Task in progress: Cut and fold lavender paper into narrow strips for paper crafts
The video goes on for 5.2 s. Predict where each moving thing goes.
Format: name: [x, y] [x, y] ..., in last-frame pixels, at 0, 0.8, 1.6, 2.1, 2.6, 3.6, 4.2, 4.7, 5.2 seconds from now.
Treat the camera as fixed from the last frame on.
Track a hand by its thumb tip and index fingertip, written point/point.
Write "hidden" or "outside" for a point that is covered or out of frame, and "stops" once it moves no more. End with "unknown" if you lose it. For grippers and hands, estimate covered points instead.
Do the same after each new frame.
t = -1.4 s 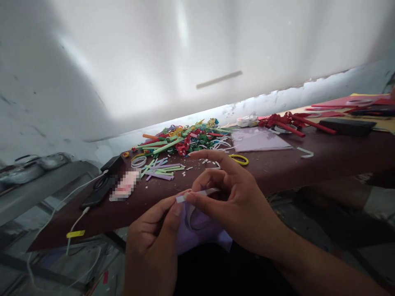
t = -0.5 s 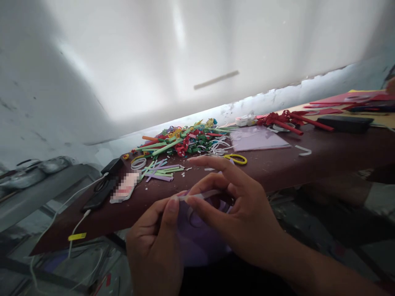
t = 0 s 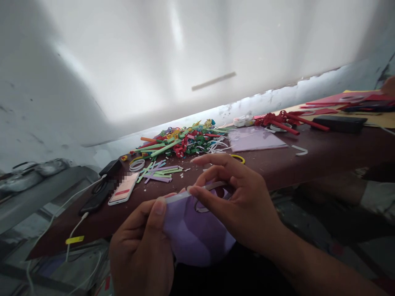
lavender paper sheet: [195, 232] [196, 232] [194, 227] [193, 226] [184, 237] [173, 243] [178, 241] [175, 227] [170, 232]
thin roll of double-sided tape: [210, 198] [209, 198] [218, 191] [218, 185] hidden hidden hidden hidden hidden
white tape backing strip: [182, 196] [181, 194] [179, 191] [177, 194] [170, 190] [172, 190] [173, 182] [181, 182] [184, 184]
left hand: [164, 198]/[168, 201] [176, 194]/[181, 190] [168, 194]/[165, 191] [167, 197]/[170, 204] [152, 192]/[149, 194] [172, 194]/[163, 209] [177, 188]/[176, 195] [180, 187]/[176, 191] unknown
right hand: [189, 188]/[191, 163] [189, 190]/[189, 170] [196, 186]/[194, 175] [193, 184]/[192, 174] [191, 182]/[186, 175] [185, 181]/[181, 178] [183, 180]/[167, 173] [194, 173]/[188, 170] [196, 172]/[190, 170]

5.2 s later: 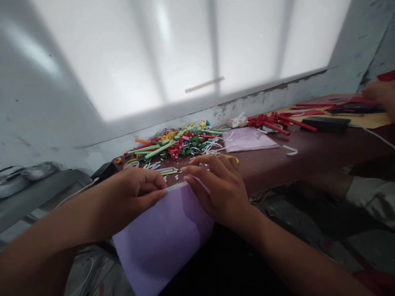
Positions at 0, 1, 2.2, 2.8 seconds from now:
lavender paper sheet: [162, 237] [187, 227] [190, 223] [191, 231]
white tape backing strip: [176, 187] [191, 187] [187, 186] [186, 190]
right hand: [188, 174]/[182, 173] [203, 163]/[192, 160] [200, 174]/[199, 176] [195, 179]/[201, 182]

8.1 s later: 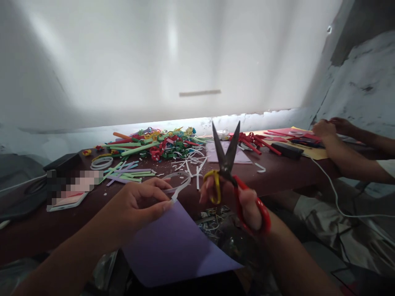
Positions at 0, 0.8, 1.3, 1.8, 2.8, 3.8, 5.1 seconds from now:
lavender paper sheet: [173, 247] [167, 248] [161, 250] [161, 238] [181, 221] [169, 247] [171, 247]
red and yellow scissors: [227, 174] [210, 177] stops
thin roll of double-sided tape: [178, 180] [175, 195] [165, 198] [179, 167] [181, 174] stops
white tape backing strip: [175, 195] [164, 206] [146, 208] [142, 195] [174, 193] [157, 218] hidden
left hand: [175, 204]/[172, 214] [164, 204]/[163, 218] [145, 207]/[143, 224] [144, 197]/[146, 205] [145, 217]/[144, 219] [157, 224]/[159, 224] [160, 230]/[170, 220]
right hand: [227, 179]/[207, 190] [168, 184]/[183, 197] [155, 207]/[156, 215] [168, 175]/[174, 176] [205, 170]/[203, 181] [168, 218]/[159, 217] [170, 221]/[165, 228]

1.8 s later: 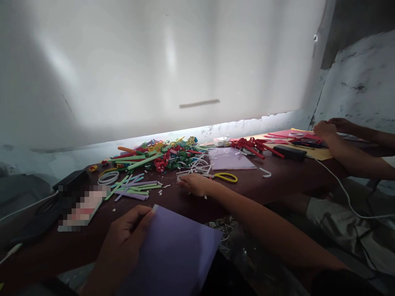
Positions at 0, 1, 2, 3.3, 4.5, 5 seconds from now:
lavender paper sheet: [176, 253] [194, 234] [186, 262] [189, 262] stops
thin roll of double-sided tape: [185, 178] [191, 185] stops
white tape backing strip: [154, 209] [185, 205] [171, 232] hidden hidden hidden
left hand: [157, 210]/[158, 218] [159, 231]/[157, 233] [172, 238]/[173, 238] [175, 244]/[184, 233] [182, 250]/[193, 242] [181, 246]/[188, 243]
right hand: [175, 187]/[181, 187] [214, 180]/[212, 191] [183, 231]/[174, 231] [187, 234]/[180, 241] [190, 245]/[182, 250] [184, 238]/[179, 249]

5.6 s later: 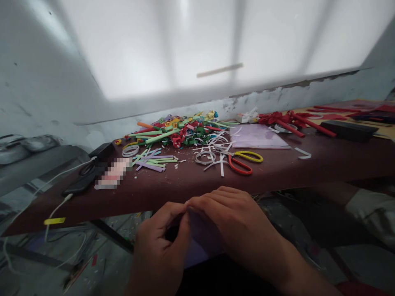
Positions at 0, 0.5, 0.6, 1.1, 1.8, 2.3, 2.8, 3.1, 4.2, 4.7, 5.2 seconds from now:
lavender paper sheet: [201, 240] [201, 237] [201, 239] [206, 239] [208, 237] [199, 237] [201, 244] [204, 244] [200, 224] [162, 198] [180, 180]
white tape backing strip: hidden hidden hidden hidden hidden hidden hidden hidden [216, 181] [275, 166] [279, 159]
left hand: [189, 214]/[196, 209] [188, 210]/[194, 206] [187, 210]/[193, 203] [186, 212]/[197, 204] [187, 212]/[198, 207] [186, 210]/[194, 203] [187, 214]/[201, 207] [189, 215]/[203, 207] [152, 193]/[152, 195] [109, 168]/[114, 170] [135, 141]/[138, 143]
right hand: [192, 208]/[188, 215] [194, 202]/[189, 209] [193, 203]/[187, 208] [192, 208]/[188, 209] [195, 203]/[189, 212] [192, 210]/[185, 209] [197, 212]/[188, 214] [197, 208]/[191, 219] [238, 180]/[235, 183] [305, 173]/[315, 183] [207, 172]/[212, 150]

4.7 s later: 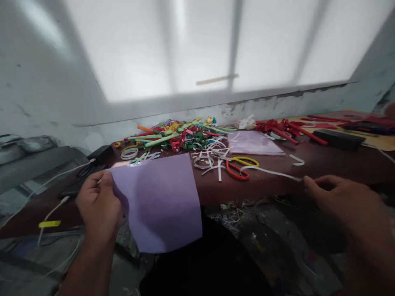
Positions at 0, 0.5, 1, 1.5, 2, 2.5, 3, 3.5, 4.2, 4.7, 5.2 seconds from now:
lavender paper sheet: [160, 202] [178, 185] [192, 182] [189, 177] [190, 176] [190, 174] [188, 172] [189, 173] [188, 169] [188, 169] [186, 172]
left hand: [109, 171]/[114, 173] [136, 145]/[138, 147] [182, 212]/[187, 193] [173, 195]/[172, 203] [174, 204]/[187, 198] [165, 201]/[183, 197] [170, 199]/[184, 192] [177, 214]/[186, 196] [169, 190]/[184, 187] [193, 219]/[182, 185] [190, 209]/[186, 191]
right hand: [299, 180]/[308, 189] [206, 177]/[210, 156] [211, 163]/[206, 153] [202, 202]/[204, 204] [202, 196]/[205, 196] [198, 201]/[197, 199] [200, 187]/[201, 187] [193, 210]/[189, 190] [196, 185]/[193, 186] [187, 203]/[191, 179] [192, 200]/[191, 185]

